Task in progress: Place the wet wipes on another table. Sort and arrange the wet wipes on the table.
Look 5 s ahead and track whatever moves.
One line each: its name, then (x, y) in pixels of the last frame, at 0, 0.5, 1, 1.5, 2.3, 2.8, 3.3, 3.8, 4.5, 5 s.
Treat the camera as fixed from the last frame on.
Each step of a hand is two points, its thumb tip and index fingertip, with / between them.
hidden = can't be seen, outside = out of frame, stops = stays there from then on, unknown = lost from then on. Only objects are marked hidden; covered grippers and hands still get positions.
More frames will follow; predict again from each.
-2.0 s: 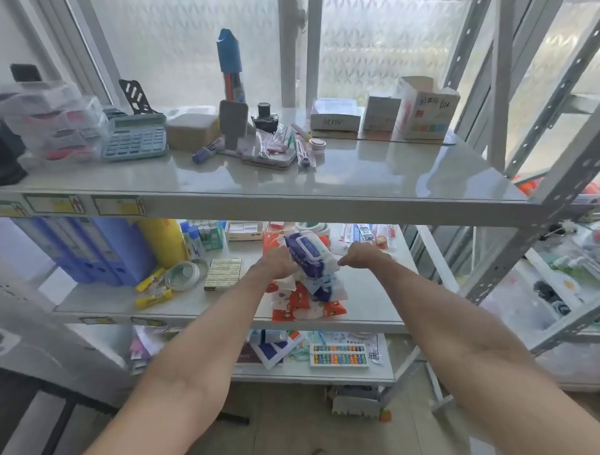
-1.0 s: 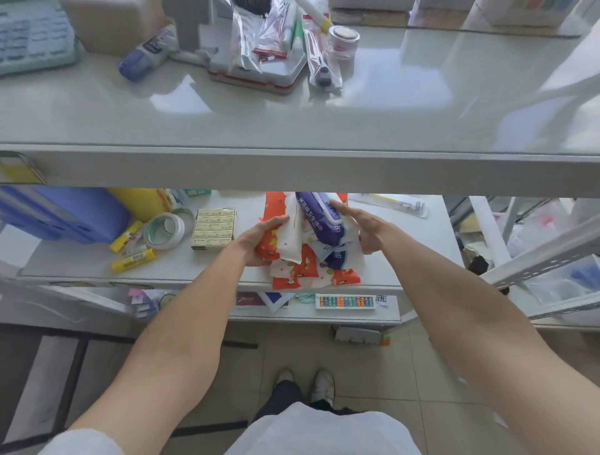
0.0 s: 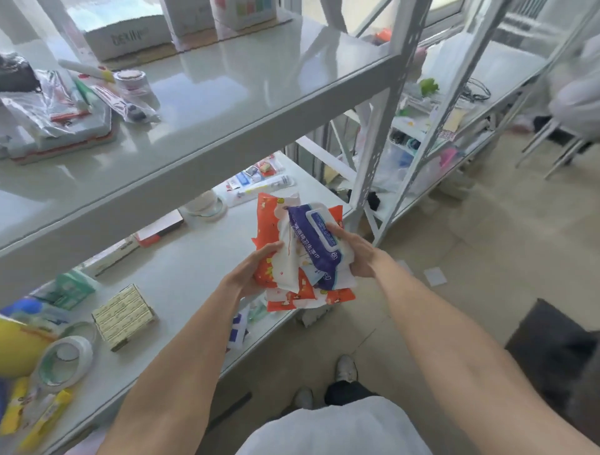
purple and white wet wipes pack: (317, 236) (494, 228) (589, 196) (594, 144) outside outside (522, 48) (497, 49) (486, 57) (480, 63)
small light blue wipes packet: hidden hidden hidden hidden hidden hidden hidden hidden (505, 38) (500, 52)
orange and white wet wipes pack: (277, 241) (460, 209) (561, 172) (568, 124) outside (597, 52) (525, 37) (504, 44) (478, 66) (469, 67)
left hand: (286, 245)/(287, 249) (458, 219)/(454, 226) (552, 182)/(543, 191) (571, 130)/(555, 143) outside/(591, 103) (590, 62)/(584, 71) (521, 44)/(516, 54) (499, 49)/(486, 63) (485, 64)/(474, 74) (477, 64)/(455, 74)
right hand: (324, 228)/(312, 241) (511, 223)/(488, 229) outside/(588, 195) outside/(590, 142) outside outside (547, 24)/(531, 43) (521, 26)/(516, 37) (505, 35)/(504, 35) (505, 42)/(499, 41)

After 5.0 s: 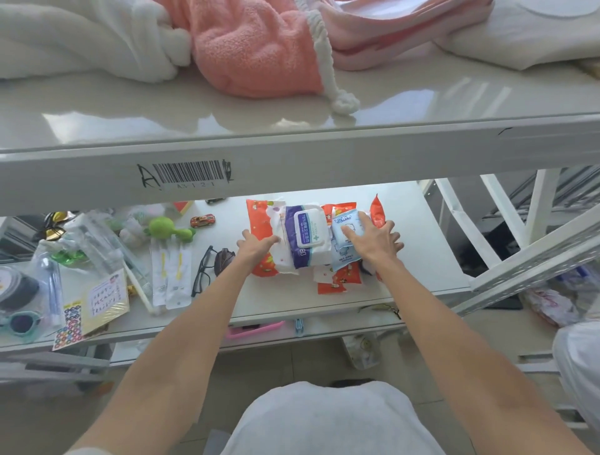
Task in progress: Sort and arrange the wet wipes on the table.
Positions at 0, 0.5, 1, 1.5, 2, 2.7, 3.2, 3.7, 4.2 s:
small light blue wipes packet: hidden (352, 228) (420, 248) (420, 248) (444, 248) stops
small light blue wipes packet: (347, 235) (341, 249) (341, 249) (354, 244) (368, 232) (445, 234) (476, 227) (487, 230) (487, 230)
orange and white wet wipes pack: (266, 235) (267, 236) (258, 248) stops
orange and white wet wipes pack: (377, 216) (394, 228) (394, 228) (394, 228) (394, 228) (394, 228) (394, 228) (390, 232) (413, 236)
left hand: (277, 237)/(248, 232) (298, 237)/(272, 229) (323, 246)/(297, 228) (361, 260)/(346, 225) (361, 233)/(351, 239) (423, 248)/(400, 236) (423, 240)/(419, 232) (350, 239)/(342, 235) (367, 241)/(360, 235)
right hand: (346, 226)/(362, 216) (336, 231)/(360, 224) (414, 250)/(425, 253) (409, 252)/(428, 243) (368, 220)/(370, 249) (425, 240)/(419, 243) (425, 239)/(427, 235) (357, 245)/(381, 236) (397, 242)/(398, 231)

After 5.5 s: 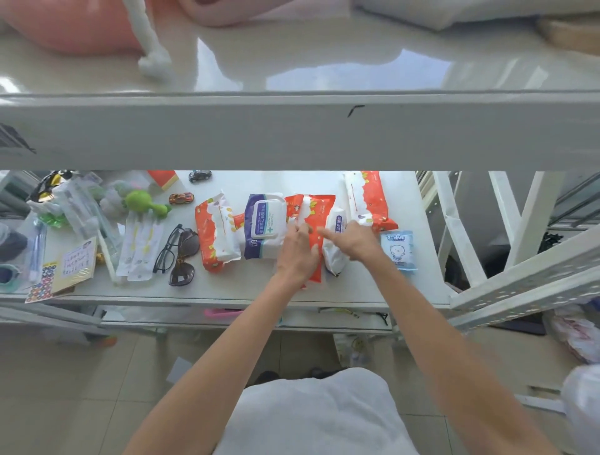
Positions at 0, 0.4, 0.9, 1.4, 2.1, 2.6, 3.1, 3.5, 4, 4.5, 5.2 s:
purple and white wet wipes pack: (265, 225) (265, 225) (265, 225) (265, 225) (265, 225) (265, 225) (265, 225) (263, 209) (255, 218) stops
purple and white wet wipes pack: (336, 237) (341, 258) (347, 266) stops
orange and white wet wipes pack: (310, 228) (308, 229) (308, 230) (348, 214) (366, 197) (365, 198) (361, 193) (365, 205) stops
orange and white wet wipes pack: hidden hidden hidden (309, 242) (310, 247) (317, 208) (324, 191) (317, 209) stops
orange and white wet wipes pack: (239, 222) (239, 222) (239, 222) (239, 222) (239, 222) (239, 222) (239, 222) (239, 222) (281, 201) (309, 197) (335, 185)
left hand: (312, 243)/(309, 231) (318, 257)/(309, 249) (304, 265)/(304, 259) (309, 257)/(303, 251) (307, 257)/(292, 264) (313, 216)/(315, 214) (308, 209)/(305, 193) (270, 205)/(257, 196) (266, 225)/(254, 223) (260, 221)/(242, 206) (318, 193)/(320, 193)
right hand: (317, 226)/(341, 241) (336, 255)/(346, 265) (304, 235)/(318, 245) (348, 213)/(362, 214) (357, 209)/(360, 211) (337, 206)/(343, 205) (359, 213)/(387, 193) (339, 207)/(340, 199) (281, 213)/(287, 214) (335, 174)/(332, 175) (338, 191)/(342, 198)

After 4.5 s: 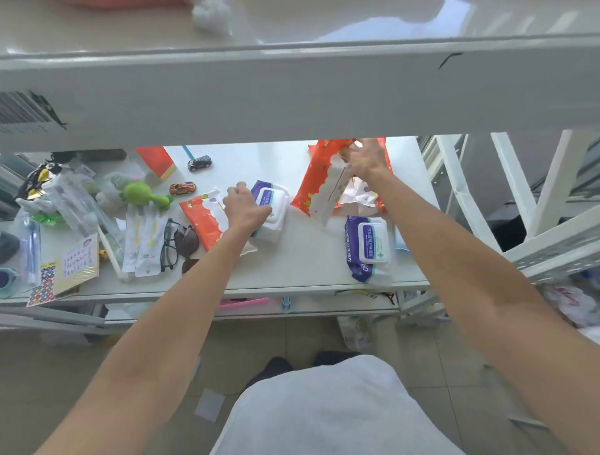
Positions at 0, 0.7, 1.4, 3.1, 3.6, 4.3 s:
purple and white wet wipes pack: (269, 209) (265, 206) (265, 206) (317, 220) (343, 220) (336, 229)
purple and white wet wipes pack: (368, 248) (368, 248) (368, 248) (368, 248) (368, 248) (345, 270)
orange and white wet wipes pack: (210, 220) (210, 220) (210, 220) (283, 180) (303, 182) (290, 178)
orange and white wet wipes pack: (325, 178) (349, 166) (350, 165) (351, 179) stops
left hand: (269, 207)/(249, 193) (326, 175)/(329, 175) (322, 186)/(326, 182) (289, 163)/(283, 165) (292, 176)/(286, 175) (339, 235)/(330, 242)
right hand: (345, 154)/(343, 155) (348, 172)/(351, 179) (368, 168)/(384, 153) (312, 227)/(336, 220) (339, 226)/(356, 222) (334, 237)/(342, 231)

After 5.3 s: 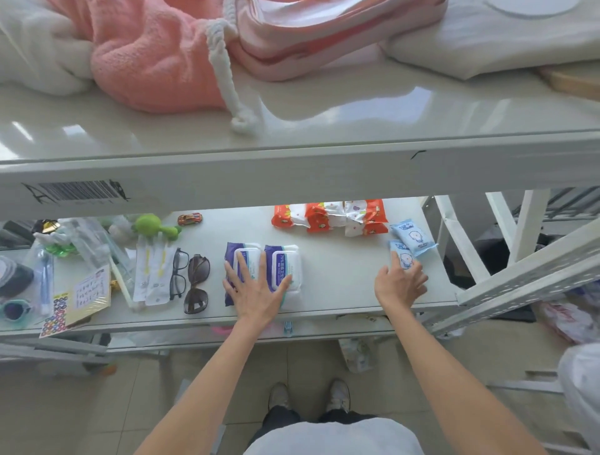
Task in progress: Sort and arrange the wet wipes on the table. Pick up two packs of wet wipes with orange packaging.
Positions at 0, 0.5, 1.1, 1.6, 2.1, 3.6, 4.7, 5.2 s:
small light blue wipes packet: (401, 253) (396, 256) (314, 268) (314, 268) (314, 268) (314, 268) hidden hidden
small light blue wipes packet: (413, 237) (413, 237) (413, 237) (347, 262) (336, 268) (336, 268) (336, 268) hidden
orange and white wet wipes pack: (290, 217) (290, 217) (290, 217) (290, 217) (290, 217) (326, 220) hidden hidden
orange and white wet wipes pack: (346, 217) (346, 217) (346, 217) (346, 217) (346, 217) (353, 209) (262, 350) outside
left hand: (289, 276)/(262, 253) (286, 274)/(271, 251) (303, 272)/(271, 246) (306, 270)/(270, 246) (311, 256)/(273, 231) (337, 190)/(329, 198) unknown
right hand: (387, 271)/(393, 257) (384, 271)/(391, 262) (370, 262)/(369, 244) (343, 279)/(341, 262) (365, 251)/(367, 244) (362, 191)/(368, 204) (277, 293)/(278, 296) outside

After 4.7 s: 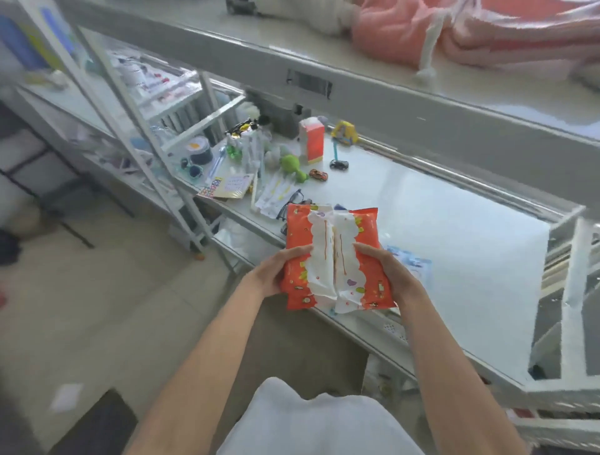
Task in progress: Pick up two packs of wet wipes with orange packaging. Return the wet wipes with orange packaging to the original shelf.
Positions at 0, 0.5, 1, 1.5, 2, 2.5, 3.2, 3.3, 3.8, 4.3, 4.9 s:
orange and white wet wipes pack: (336, 258) (75, 315) outside outside outside outside (49, 76) (58, 76) (72, 84) (71, 82) (71, 78)
right hand: (360, 248)/(359, 251) (115, 291)/(126, 296) (33, 259)/(50, 268) outside outside outside (63, 79)/(78, 89) (71, 80)/(86, 89) (90, 84)/(110, 91) (87, 80)/(108, 87) (87, 82)/(102, 90)

